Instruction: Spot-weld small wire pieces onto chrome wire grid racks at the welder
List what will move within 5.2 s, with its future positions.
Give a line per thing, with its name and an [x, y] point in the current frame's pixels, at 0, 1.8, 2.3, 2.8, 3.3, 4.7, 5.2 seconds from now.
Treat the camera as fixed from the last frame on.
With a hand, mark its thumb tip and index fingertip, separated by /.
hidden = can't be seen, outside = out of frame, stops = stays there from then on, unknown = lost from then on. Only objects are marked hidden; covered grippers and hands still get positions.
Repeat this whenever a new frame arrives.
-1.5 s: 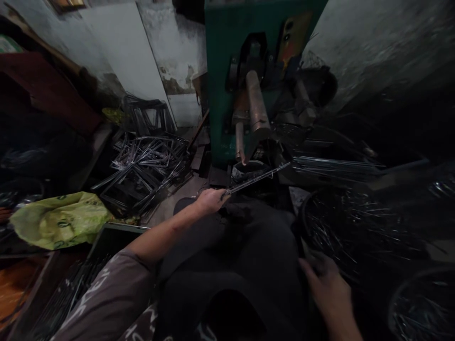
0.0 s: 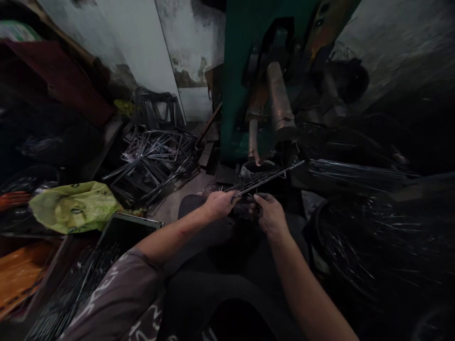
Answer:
chrome wire grid rack: [264, 180] [268, 158] [274, 157] [272, 157] [272, 162] hidden [138, 304]
right hand: [253, 194]/[257, 196] [257, 171]/[263, 172] [256, 186]/[258, 186] [254, 189]/[255, 188] [246, 183]/[251, 176] unknown

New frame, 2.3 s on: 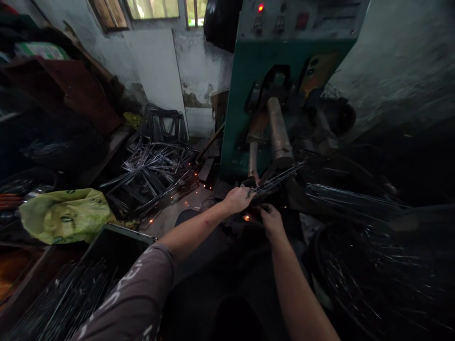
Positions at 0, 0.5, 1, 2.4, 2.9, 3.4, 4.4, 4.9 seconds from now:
chrome wire grid rack: [274, 179] [272, 179] [272, 184] hidden [118, 336] hidden hidden hidden
right hand: [256, 207]/[257, 206] [254, 209]/[255, 208] [247, 203]/[251, 195] unknown

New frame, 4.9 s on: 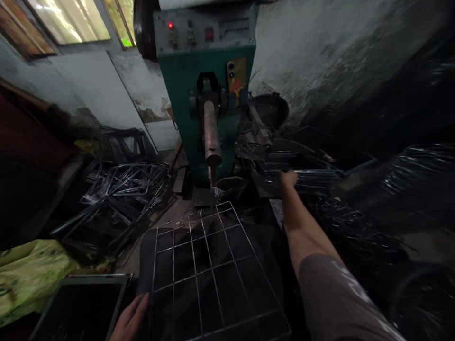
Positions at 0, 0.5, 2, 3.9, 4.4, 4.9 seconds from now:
chrome wire grid rack: [206, 270] [211, 266] [211, 280] [207, 266] [220, 264] [216, 270]
left hand: [145, 301]/[146, 298] [154, 286]/[151, 287] outside [162, 241]/[160, 239] [165, 237]/[170, 234] [167, 239]/[170, 235]

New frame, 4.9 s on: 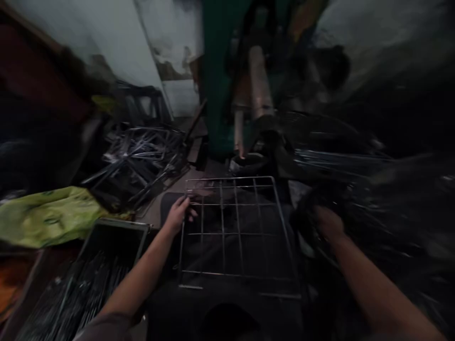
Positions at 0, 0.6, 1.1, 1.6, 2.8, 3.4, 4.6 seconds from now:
chrome wire grid rack: [236, 232] [233, 231] [238, 232] [241, 233] [236, 231] [234, 227] [243, 207]
small bent wire piece: hidden hidden hidden hidden hidden [237, 191] [237, 170]
left hand: [192, 199]/[193, 197] [196, 200]/[196, 197] [194, 197]/[199, 195] [196, 194]/[201, 199] [191, 198]/[200, 196] [187, 200]/[196, 197] [193, 184]/[199, 185]
right hand: [318, 213]/[315, 209] [329, 222]/[325, 220] [327, 214]/[328, 215] unknown

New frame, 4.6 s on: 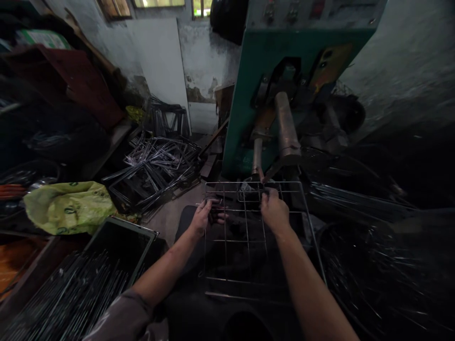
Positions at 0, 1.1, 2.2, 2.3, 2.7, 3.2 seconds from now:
chrome wire grid rack: [257, 232] [261, 237] [279, 242] [279, 241] [284, 243] [284, 244]
small bent wire piece: [253, 193] [255, 194] [267, 196] [269, 196] [275, 196] [274, 197]
left hand: [212, 200]/[216, 202] [212, 204]/[216, 206] [230, 200]/[233, 203] [232, 199]/[235, 202] [236, 198]/[239, 202] [236, 197]/[240, 202]
right hand: [264, 196]/[267, 191] [265, 196]/[269, 194] [260, 203]/[284, 201] [262, 202]/[285, 202] [266, 202]/[291, 203] [266, 202]/[287, 203]

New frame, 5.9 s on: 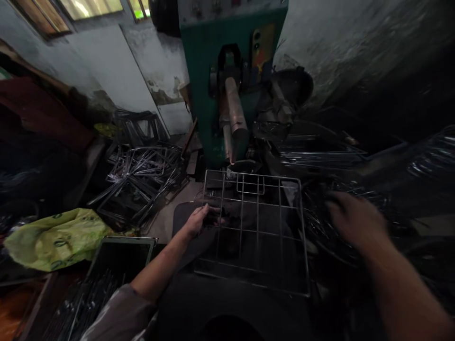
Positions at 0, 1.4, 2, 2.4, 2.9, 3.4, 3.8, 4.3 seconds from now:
chrome wire grid rack: [252, 227] [252, 220] [253, 214] [253, 208] [250, 207] [241, 207] [238, 211] [235, 206]
small bent wire piece: [250, 185] [243, 179] [244, 173] [245, 169] [245, 169] [231, 170] [227, 174] [224, 171]
left hand: [209, 204]/[220, 211] [206, 203]/[220, 208] [208, 196]/[222, 201] [209, 192]/[223, 197] [210, 193]/[222, 198] [199, 198]/[210, 202] [196, 203]/[207, 207] [194, 201]/[205, 204]
right hand: [315, 196]/[311, 190] [254, 174]/[249, 173] [253, 168]/[249, 167] [255, 165]/[248, 164] [261, 164]/[257, 159] [278, 178]/[276, 173] [275, 178]/[272, 174] [269, 175]/[266, 171]

